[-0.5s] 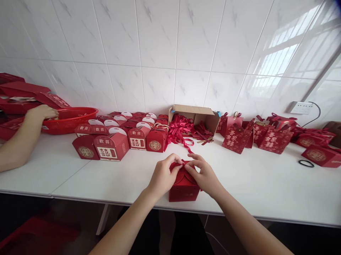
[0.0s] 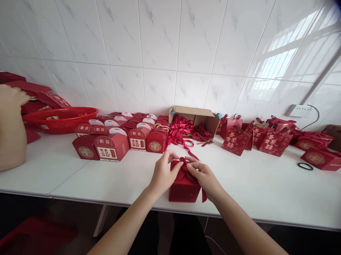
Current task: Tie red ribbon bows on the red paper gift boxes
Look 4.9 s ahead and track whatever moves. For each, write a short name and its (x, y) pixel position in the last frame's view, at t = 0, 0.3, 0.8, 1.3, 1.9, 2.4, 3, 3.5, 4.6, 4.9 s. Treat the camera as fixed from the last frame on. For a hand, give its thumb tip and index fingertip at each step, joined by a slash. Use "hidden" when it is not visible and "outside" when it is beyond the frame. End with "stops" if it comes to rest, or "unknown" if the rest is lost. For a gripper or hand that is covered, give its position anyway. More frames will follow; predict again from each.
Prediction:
red hexagonal gift box: (184, 186) (182, 190) (182, 194) (181, 194) (180, 194) (180, 193) (180, 192) (182, 194) stops
red satin ribbon: (184, 166) (184, 170) (183, 176) (181, 177) (174, 181) (178, 181) (179, 183) (184, 179) (187, 181) (187, 179)
left hand: (180, 163)/(180, 161) (182, 171)/(185, 170) (175, 174)/(183, 175) (174, 174)/(179, 177) (173, 169)/(176, 175) (177, 175)/(176, 178) (180, 167)/(176, 177) (184, 178)/(172, 177) (188, 185)/(185, 180) (187, 179)/(184, 180)
right hand: (185, 163)/(182, 172) (186, 166)/(181, 173) (195, 176)/(189, 170) (188, 173)/(184, 174) (190, 187)/(170, 185) (189, 185)/(173, 192) (188, 187)/(175, 196) (192, 177)/(190, 180) (191, 176)/(191, 174) (191, 172)/(195, 178)

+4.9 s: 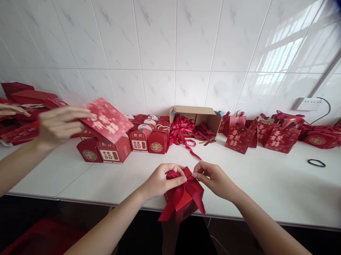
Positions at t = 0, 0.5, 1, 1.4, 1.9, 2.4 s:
red satin ribbon: (188, 180) (187, 179) (186, 179) (186, 180) (183, 183) (183, 185)
left hand: (188, 180)/(185, 181) (188, 182)/(184, 183) (187, 177)/(184, 180) (187, 183)/(185, 181) (179, 171)/(176, 181) (185, 164)/(187, 169)
right hand: (192, 173)/(196, 179) (196, 170)/(200, 176) (196, 171)/(200, 177) (198, 172)/(203, 179) (187, 178)/(187, 179) (186, 184)/(188, 188)

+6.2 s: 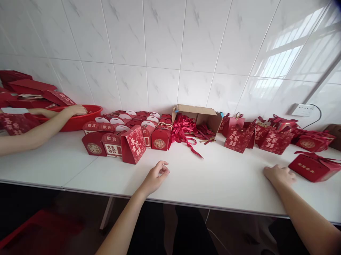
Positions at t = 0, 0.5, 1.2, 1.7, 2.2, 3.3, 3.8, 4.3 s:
red floral tent-shaped gift box: (133, 145) (133, 145) (134, 144) (150, 153) (157, 155) (169, 153) stops
left hand: (168, 171)/(168, 167) (166, 170)/(168, 167) (133, 144)/(121, 138) (142, 152)/(137, 147) (148, 155)/(143, 149) (159, 138)/(151, 134) stops
right hand: (268, 168)/(277, 164) (251, 160)/(249, 156) (214, 145)/(217, 140) (211, 141)/(214, 138) (212, 140)/(214, 139) (217, 139)/(219, 138) (209, 141)/(210, 140) (207, 142)/(208, 141)

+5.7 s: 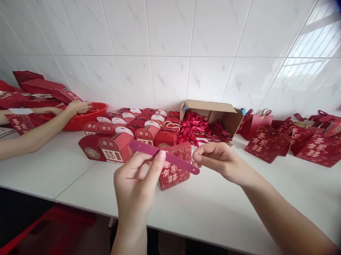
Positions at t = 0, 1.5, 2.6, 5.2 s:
dark red handle strap: (165, 157) (111, 150) (104, 153) (132, 166)
left hand: (163, 152)/(164, 164) (109, 148)/(111, 160) (106, 150)/(105, 163) (140, 155)/(128, 171)
right hand: (194, 157)/(194, 165) (193, 214)/(180, 223) outside (235, 144)/(238, 144)

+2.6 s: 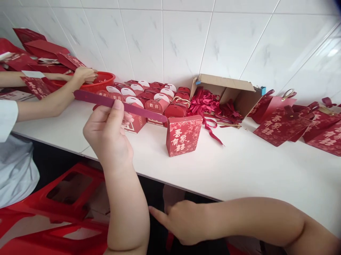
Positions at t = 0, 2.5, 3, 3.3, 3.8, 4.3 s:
dark red handle strap: (121, 106) (146, 124) (172, 108) (174, 112) (165, 131) (171, 124)
small gold fastener pin: hidden hidden (229, 92) (198, 104) (191, 128) (194, 129)
left hand: (122, 104)/(123, 116) (153, 116)/(143, 128) (172, 115)/(175, 117) (177, 117)/(172, 107) (187, 124)/(188, 129) (191, 119)/(191, 127)
right hand: (183, 234)/(159, 212) (243, 125)/(246, 125) (235, 90)/(235, 87) (200, 109)/(201, 104) (193, 129)/(193, 128) (195, 130)/(196, 131)

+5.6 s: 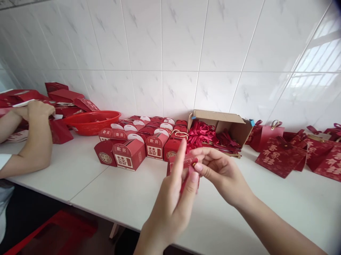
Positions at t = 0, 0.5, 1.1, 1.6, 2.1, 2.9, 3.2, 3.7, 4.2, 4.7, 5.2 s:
red floral tent-shaped gift box: (173, 167) (186, 175) (186, 178) (185, 179) (190, 180) (190, 193) (196, 190) (201, 186) (200, 181) (199, 176) (194, 170)
dark red handle strap: (191, 176) (190, 173) (187, 176) (186, 177) (188, 183) (172, 186) (186, 223) (183, 220) (184, 221) (196, 221) (190, 203)
left hand: (193, 173)/(183, 144) (181, 161)/(169, 144) (181, 160)/(182, 161) (181, 159)/(180, 160) (190, 169)/(178, 153) (165, 171)/(154, 165) (178, 190)/(188, 182) (188, 193)/(196, 185) (192, 197)/(200, 192) (193, 207)/(204, 204) (183, 185)/(195, 186)
right hand: (196, 164)/(193, 158) (207, 163)/(204, 165) (189, 163)/(186, 165) (188, 162)/(186, 163) (189, 160)/(194, 161) (201, 203)/(208, 207) (209, 209)/(211, 213) (212, 220)/(213, 228) (209, 207)/(211, 214) (211, 203)/(212, 209) (203, 186)/(198, 184)

